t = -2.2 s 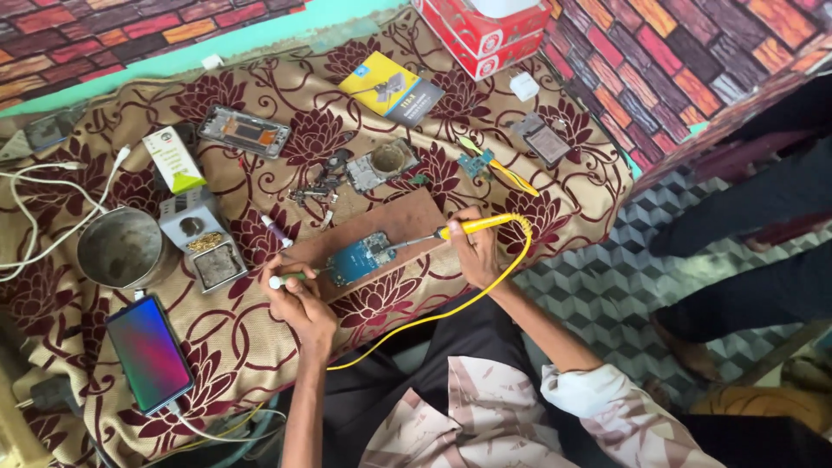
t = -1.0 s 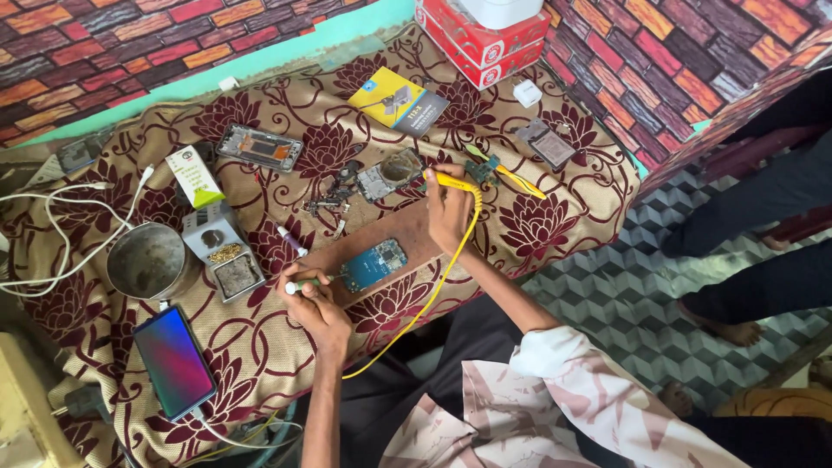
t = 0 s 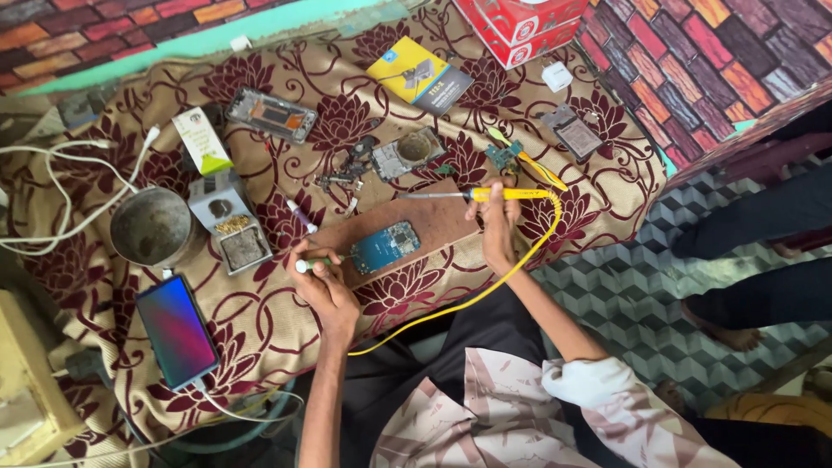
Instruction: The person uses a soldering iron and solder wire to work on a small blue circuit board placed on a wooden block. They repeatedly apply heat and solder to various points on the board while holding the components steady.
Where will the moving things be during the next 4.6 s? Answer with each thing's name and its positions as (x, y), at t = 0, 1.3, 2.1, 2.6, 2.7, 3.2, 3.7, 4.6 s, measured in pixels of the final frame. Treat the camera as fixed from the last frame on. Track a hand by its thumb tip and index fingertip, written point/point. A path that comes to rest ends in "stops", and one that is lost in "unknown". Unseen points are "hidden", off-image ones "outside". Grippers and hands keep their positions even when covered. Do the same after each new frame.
yellow soldering iron: (484, 195) (506, 230) (483, 241) (486, 248) (481, 253) (477, 246) (490, 249) (478, 227)
green screwdriver with white cap: (313, 264) (333, 275) (330, 273) (343, 272) (341, 280) (327, 270) (339, 267) (340, 270)
left hand: (318, 262)/(306, 240) (339, 273)/(327, 255) (333, 271)/(323, 251) (346, 268)/(335, 250) (347, 277)/(334, 259) (327, 269)/(300, 241) (343, 264)/(332, 248) (339, 265)/(333, 248)
right hand: (497, 180)/(481, 187) (512, 215)/(508, 220) (471, 231)/(478, 228) (471, 237)/(486, 245) (467, 242)/(481, 247) (462, 234)/(478, 243) (485, 238)/(492, 247) (473, 214)/(481, 229)

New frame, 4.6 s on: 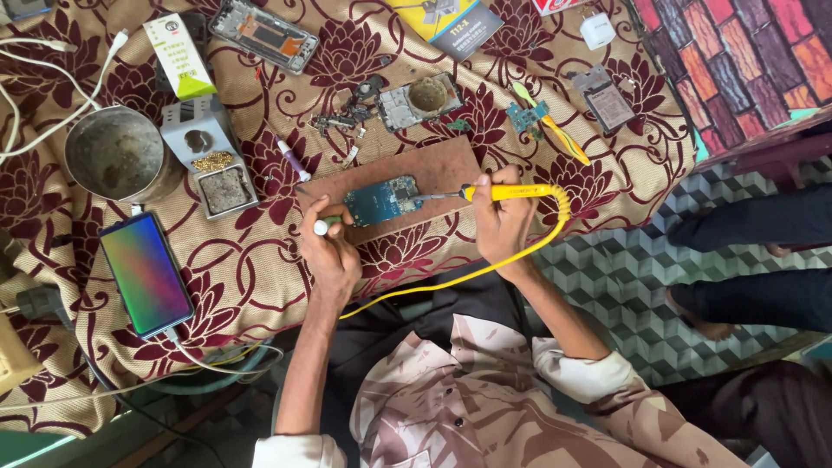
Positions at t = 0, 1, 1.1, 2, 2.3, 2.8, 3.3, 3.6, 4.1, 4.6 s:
yellow soldering iron: (484, 192) (487, 120) (483, 119) (515, 179) (507, 184) (501, 189) (502, 197) (503, 200) (487, 202) (474, 177)
right hand: (480, 179)/(486, 196) (483, 112)/(482, 115) (475, 112)/(476, 116) (537, 165)/(513, 174) (524, 178)/(506, 178) (518, 184)/(503, 184) (512, 185)/(503, 190) (510, 188)/(505, 195) (480, 192)/(490, 198) (461, 162)/(477, 182)

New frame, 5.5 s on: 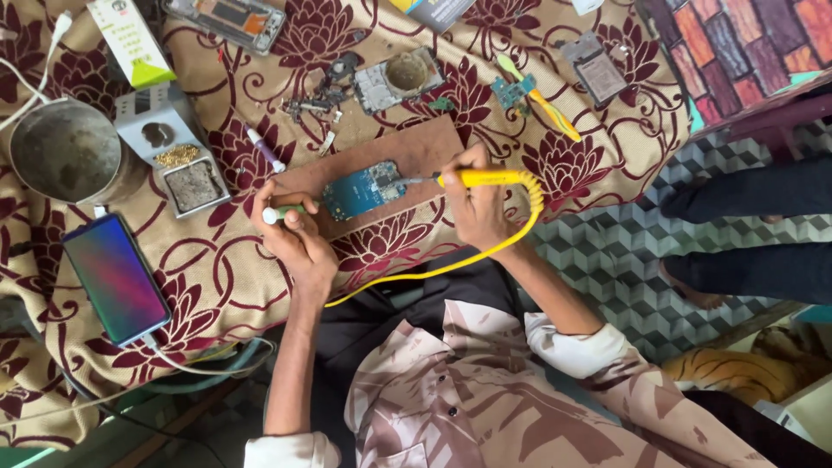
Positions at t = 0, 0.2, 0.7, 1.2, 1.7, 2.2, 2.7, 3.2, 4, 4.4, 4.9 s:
yellow soldering iron: (460, 179) (458, 181) (484, 161) (459, 102) (463, 96) (500, 149) (495, 165) (492, 171) (494, 170) (491, 175) (489, 174)
green screwdriver with white cap: (286, 212) (288, 212) (293, 212) (303, 210) (302, 209) (302, 207) (296, 213) (295, 215) (302, 214) stops
left hand: (290, 211)/(269, 183) (293, 211)/(272, 181) (297, 210)/(278, 183) (308, 210)/(290, 183) (306, 211)/(289, 184) (306, 206)/(291, 179) (300, 213)/(284, 183) (298, 214)/(283, 187) (305, 212)/(292, 185) (309, 219)/(290, 189) (307, 221)/(291, 192)
right hand: (449, 171)/(453, 171) (446, 181)/(450, 177) (475, 156)/(482, 151) (448, 96)/(451, 99) (452, 91)/(454, 101) (520, 134)/(504, 143) (510, 150)/(496, 159) (505, 157)/(495, 167) (507, 154)/(498, 165) (500, 162)/(495, 169) (494, 159)/(489, 167)

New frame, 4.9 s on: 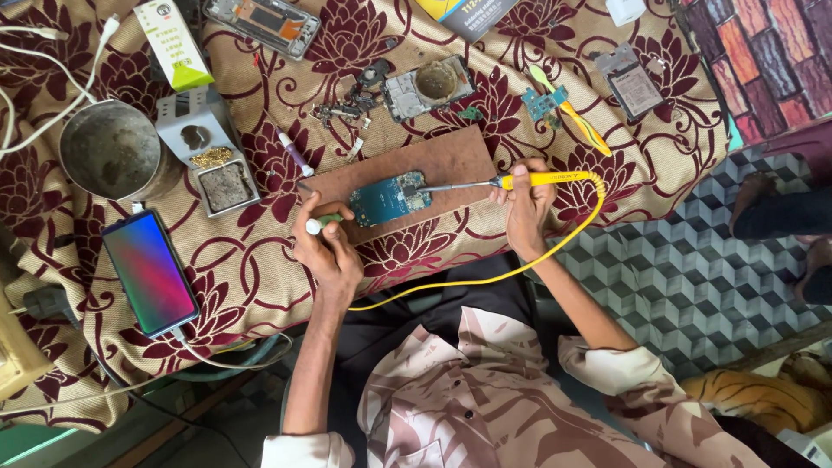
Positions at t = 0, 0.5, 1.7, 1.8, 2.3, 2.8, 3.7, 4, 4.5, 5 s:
yellow soldering iron: (512, 182) (514, 179) (505, 177) (502, 178) (503, 178) (516, 144) (510, 116) (508, 163) (496, 172) (497, 170)
right hand: (519, 167)/(513, 175) (529, 166)/(518, 175) (518, 168)/(504, 174) (517, 168)/(503, 174) (516, 166)/(503, 171) (525, 140)/(513, 142) (527, 110)/(512, 114) (526, 143)/(506, 153) (508, 155)/(494, 164) (507, 156)/(497, 165)

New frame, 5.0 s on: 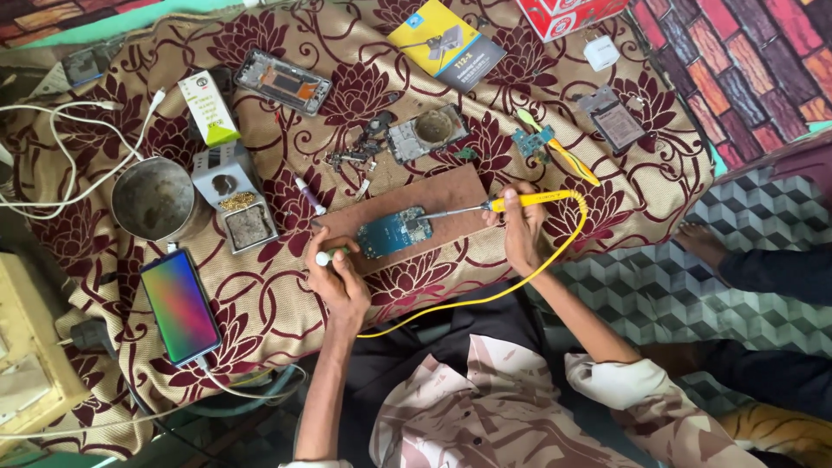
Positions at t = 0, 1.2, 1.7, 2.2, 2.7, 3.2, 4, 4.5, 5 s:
yellow soldering iron: (501, 204) (485, 184) (504, 203) (482, 148) (504, 163) (507, 201) (508, 209) (501, 211) (523, 183)
green screwdriver with white cap: (333, 255) (341, 252) (339, 254) (343, 251) (343, 252) (341, 252) (341, 260) (345, 255) (349, 250)
left hand: (337, 250)/(325, 227) (346, 249)/(332, 227) (345, 249)/(333, 226) (347, 243)/(334, 223) (348, 248)/(336, 226) (342, 248)/(332, 229) (345, 252)/(335, 232) (352, 249)/(339, 229) (355, 245)/(338, 220)
right hand: (509, 191)/(500, 199) (476, 174)/(493, 191) (504, 192)/(507, 196) (468, 140)/(469, 141) (519, 153)/(502, 161) (526, 183)/(507, 191) (518, 193)/(512, 205) (493, 198)/(500, 205) (521, 180)/(521, 170)

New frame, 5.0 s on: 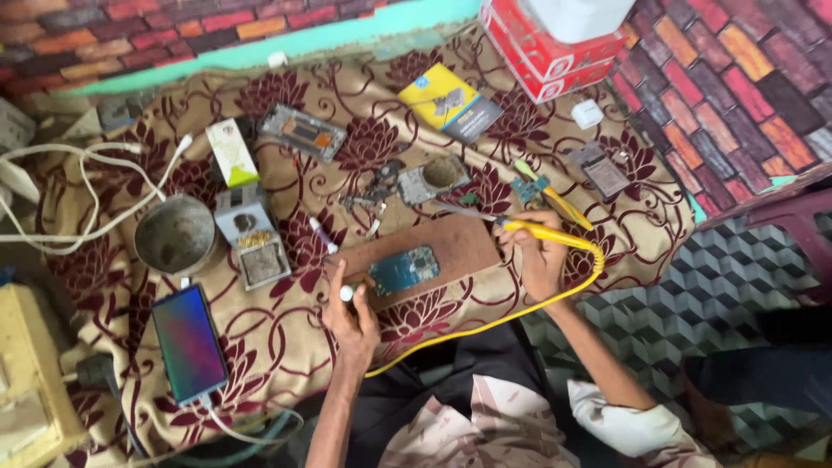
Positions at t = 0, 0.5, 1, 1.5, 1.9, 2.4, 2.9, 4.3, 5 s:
yellow soldering iron: (520, 227) (485, 197) (503, 237) (499, 255) (491, 257) (502, 250) (510, 250) (509, 258) (515, 263)
green screwdriver with white cap: (352, 290) (348, 293) (343, 296) (339, 302) (332, 302) (340, 302) (346, 302) stops
left hand: (357, 285)/(343, 260) (354, 287)/(338, 266) (348, 292)/(336, 267) (343, 298)/(329, 275) (338, 300)/(322, 277) (345, 296)/(335, 278) (352, 295)/(344, 280) stops
right hand: (518, 225)/(518, 216) (474, 195)/(475, 193) (520, 222)/(500, 234) (511, 244)/(497, 251) (498, 248)/(485, 256) (518, 243)/(502, 244) (529, 249)/(510, 243) (522, 247)/(510, 252) (529, 250)/(520, 255)

